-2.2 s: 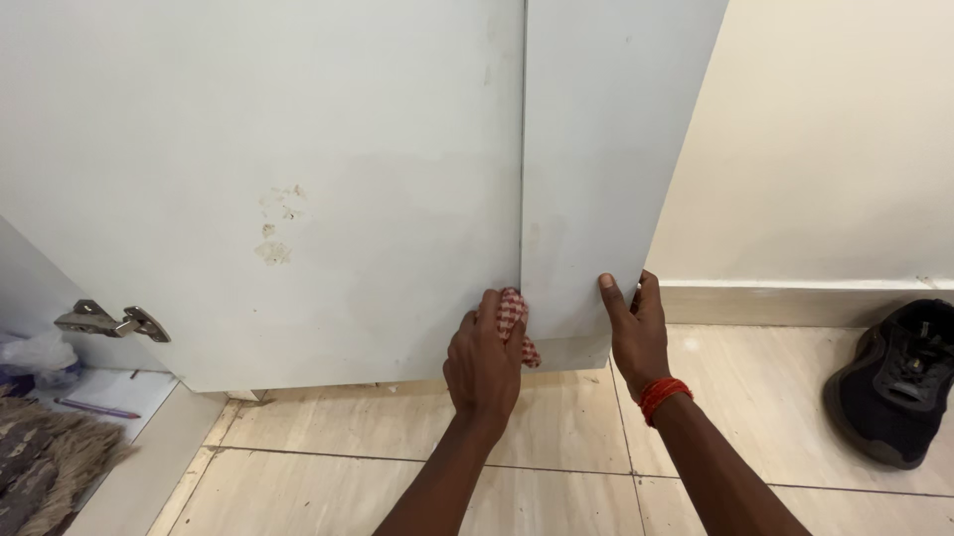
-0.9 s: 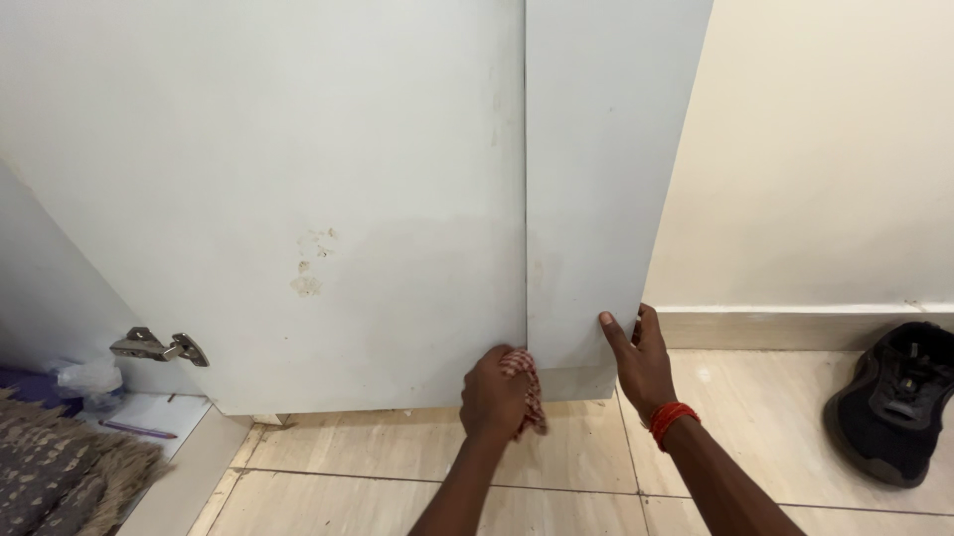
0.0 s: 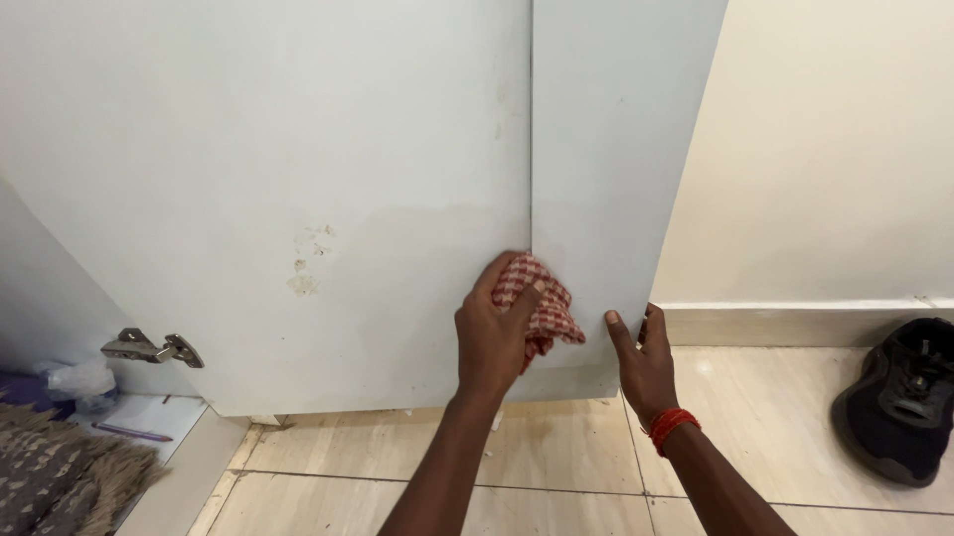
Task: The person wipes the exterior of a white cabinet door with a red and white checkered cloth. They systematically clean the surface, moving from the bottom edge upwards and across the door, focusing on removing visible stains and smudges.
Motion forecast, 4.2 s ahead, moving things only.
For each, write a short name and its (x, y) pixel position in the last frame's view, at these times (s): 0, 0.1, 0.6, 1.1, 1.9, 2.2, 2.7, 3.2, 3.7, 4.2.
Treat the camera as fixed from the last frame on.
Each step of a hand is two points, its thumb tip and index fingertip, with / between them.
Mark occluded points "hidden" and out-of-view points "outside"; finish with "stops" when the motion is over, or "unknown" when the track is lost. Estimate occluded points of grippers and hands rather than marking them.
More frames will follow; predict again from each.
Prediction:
red and white checkered cloth: (538, 307) (537, 322) (577, 488) (588, 412) (601, 256) (586, 282) (545, 393) (602, 134) (560, 266) (562, 329)
left hand: (541, 282)/(520, 258) (539, 301)/(521, 271) (578, 486)/(577, 450) (568, 400)/(576, 381) (522, 293)/(530, 283) (518, 290)/(529, 283) (513, 286)/(544, 291) (511, 289)/(529, 296) (488, 293)/(526, 295) (491, 294)/(531, 297)
right hand: (610, 314)/(624, 307) (611, 313)/(626, 308) (609, 327)/(630, 316) (610, 376)/(581, 378) (588, 282)/(607, 242) (573, 314)/(575, 276) (555, 414)/(538, 381) (599, 191)/(605, 135) (565, 292)/(546, 263) (560, 352)/(546, 332)

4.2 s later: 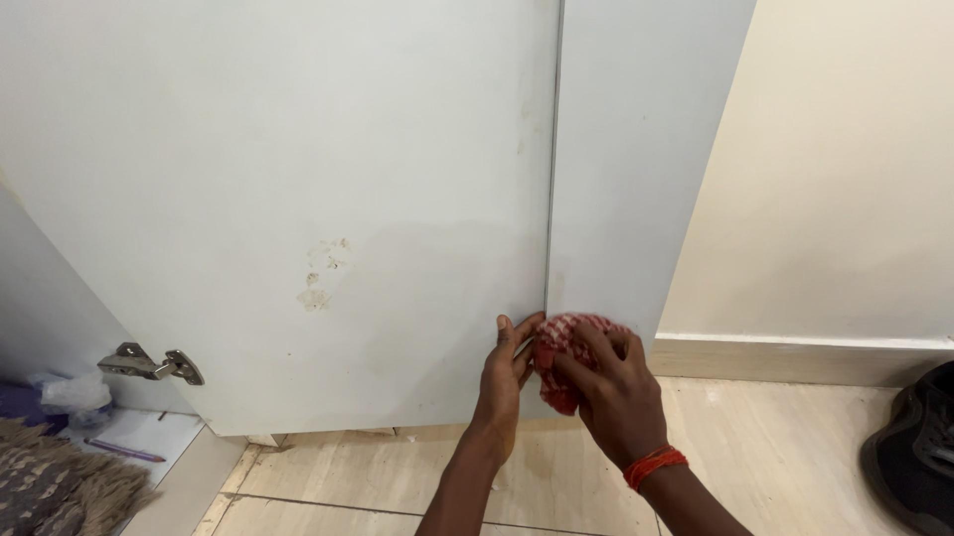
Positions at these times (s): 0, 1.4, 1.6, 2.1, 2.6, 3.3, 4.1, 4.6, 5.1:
red and white checkered cloth: (572, 356) (685, 254) (670, 282) (644, 351) (635, 364) (624, 418) (562, 407) (516, 410) (526, 388)
left hand: (500, 318)/(541, 321) (559, 354)/(537, 330) (558, 352)/(540, 328) (557, 352)/(539, 324) (559, 352)/(538, 321) (561, 366)/(548, 334) (529, 429)/(537, 440) (505, 403)/(477, 402) (515, 382)/(489, 368)
right hand: (570, 379)/(556, 358) (685, 273)/(695, 220) (673, 318)/(662, 258) (642, 379)/(634, 329) (639, 395)/(626, 345) (628, 421)/(646, 395) (545, 403)/(563, 393) (533, 407)/(525, 407) (543, 390)/(524, 384)

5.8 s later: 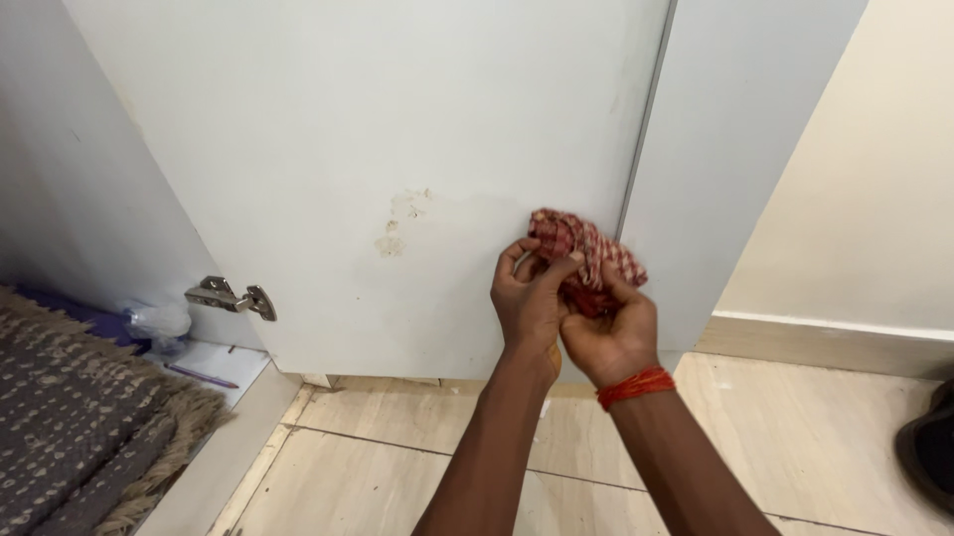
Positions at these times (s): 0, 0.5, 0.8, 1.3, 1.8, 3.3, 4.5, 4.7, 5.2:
red and white checkered cloth: (584, 259) (569, 162) (488, 255) (477, 127) (420, 287) (341, 215) (234, 245) (246, 272) (253, 211)
left hand: (578, 254)/(544, 238) (457, 310)/(477, 338) (386, 346)/(361, 354) (344, 350)/(332, 335) (390, 353)/(385, 329) (302, 303)/(276, 297) (248, 282)/(263, 276) (236, 283)/(265, 274) (239, 212)/(242, 206)
right hand: (609, 264)/(586, 251) (565, 206)/(578, 133) (504, 297)/(471, 237) (501, 182)/(463, 115) (433, 315)/(400, 279) (360, 236)/(323, 215) (265, 255)/(229, 222) (282, 279)/(245, 254) (287, 226)/(246, 194)

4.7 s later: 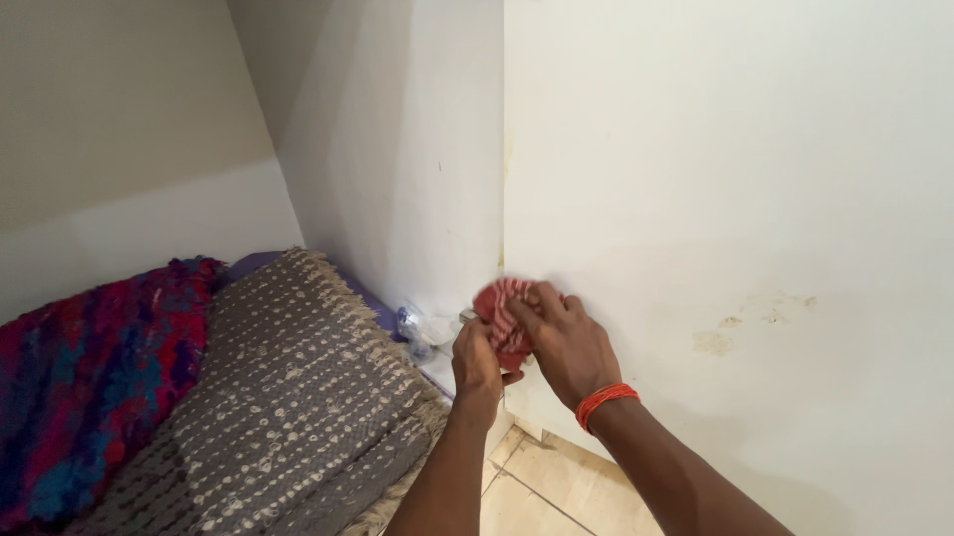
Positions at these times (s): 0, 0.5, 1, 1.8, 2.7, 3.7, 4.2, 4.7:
red and white checkered cloth: (508, 319) (544, 268) (610, 369) (742, 295) (914, 261) (783, 392) (747, 436) outside
left hand: (483, 318)/(503, 315) (529, 264)/(521, 254) (596, 353)/(588, 357) (727, 269)/(702, 260) (783, 275)/(758, 256) (745, 338)/(775, 300) (775, 311)/(784, 302) (887, 291)/(915, 216)
right hand: (537, 336)/(513, 302) (579, 296)/(555, 255) (625, 382)/(609, 348) (755, 327)/(749, 257) (914, 290)/(907, 226) (773, 435)/(731, 368) (753, 468)/(708, 425) (936, 402)/(939, 341)

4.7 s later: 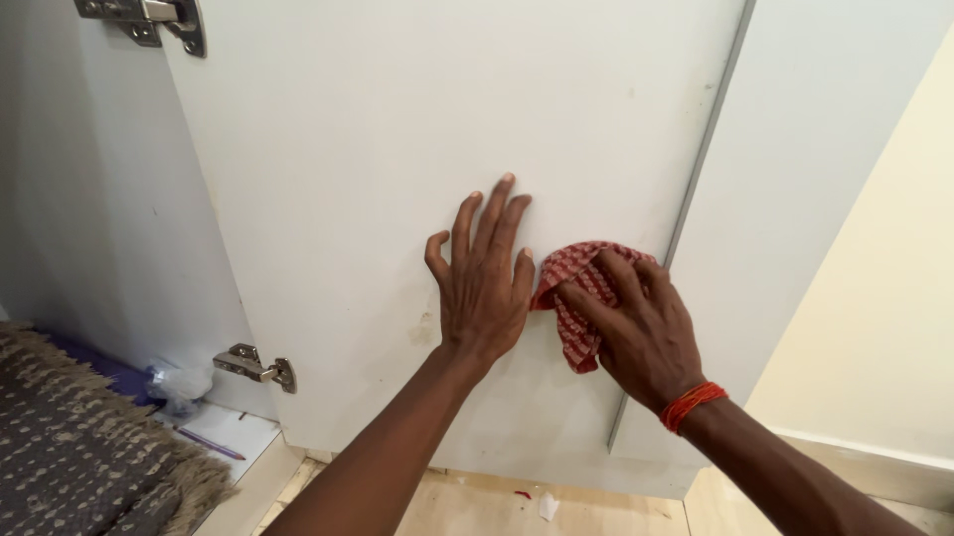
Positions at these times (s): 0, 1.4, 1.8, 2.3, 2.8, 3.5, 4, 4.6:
red and white checkered cloth: (589, 295) (600, 306) (594, 339) (599, 278) (593, 318) (578, 375) (562, 388) (566, 396)
left hand: (520, 257)/(521, 201) (525, 272)/(537, 204) (521, 275)/(545, 203) (503, 278)/(546, 206) (495, 293)/(539, 235) (481, 318)/(535, 271) (435, 345)/(486, 313) (429, 347)/(479, 318)
right hand: (581, 329)/(564, 286) (596, 342)/(579, 305) (589, 381)/(569, 343) (585, 312)/(577, 270) (581, 354)/(572, 326) (588, 416)/(556, 390) (567, 427)/(526, 399) (584, 430)/(542, 412)

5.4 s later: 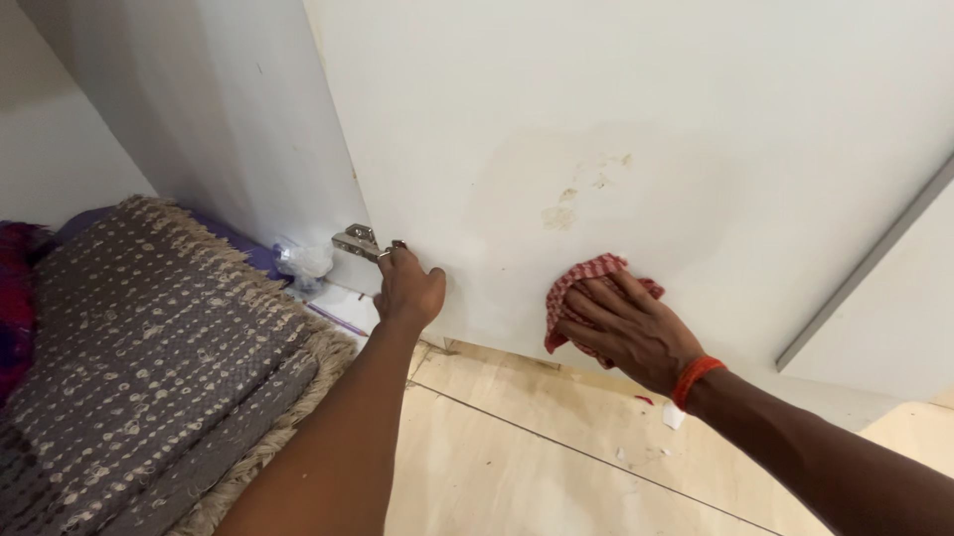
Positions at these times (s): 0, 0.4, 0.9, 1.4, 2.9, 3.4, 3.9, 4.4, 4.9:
red and white checkered cloth: (593, 305) (535, 300) (484, 295) (456, 309) (573, 356) (629, 321) (646, 128) (609, 251) (606, 101)
left hand: (437, 270)/(413, 256) (420, 263)/(410, 258) (405, 261)/(415, 262) (392, 277)/(401, 285) (558, 298)/(571, 338) (591, 248)/(590, 293) (439, 123)/(446, 130) (462, 171)/(414, 163) (468, 195)/(415, 156)
right hand: (602, 340)/(555, 312) (538, 344)/(504, 311) (494, 351)/(458, 308) (468, 358)/(431, 318) (595, 392)/(569, 379) (645, 342)/(616, 336) (655, 174)/(608, 121) (623, 277)/(570, 244) (607, 141)/(572, 83)

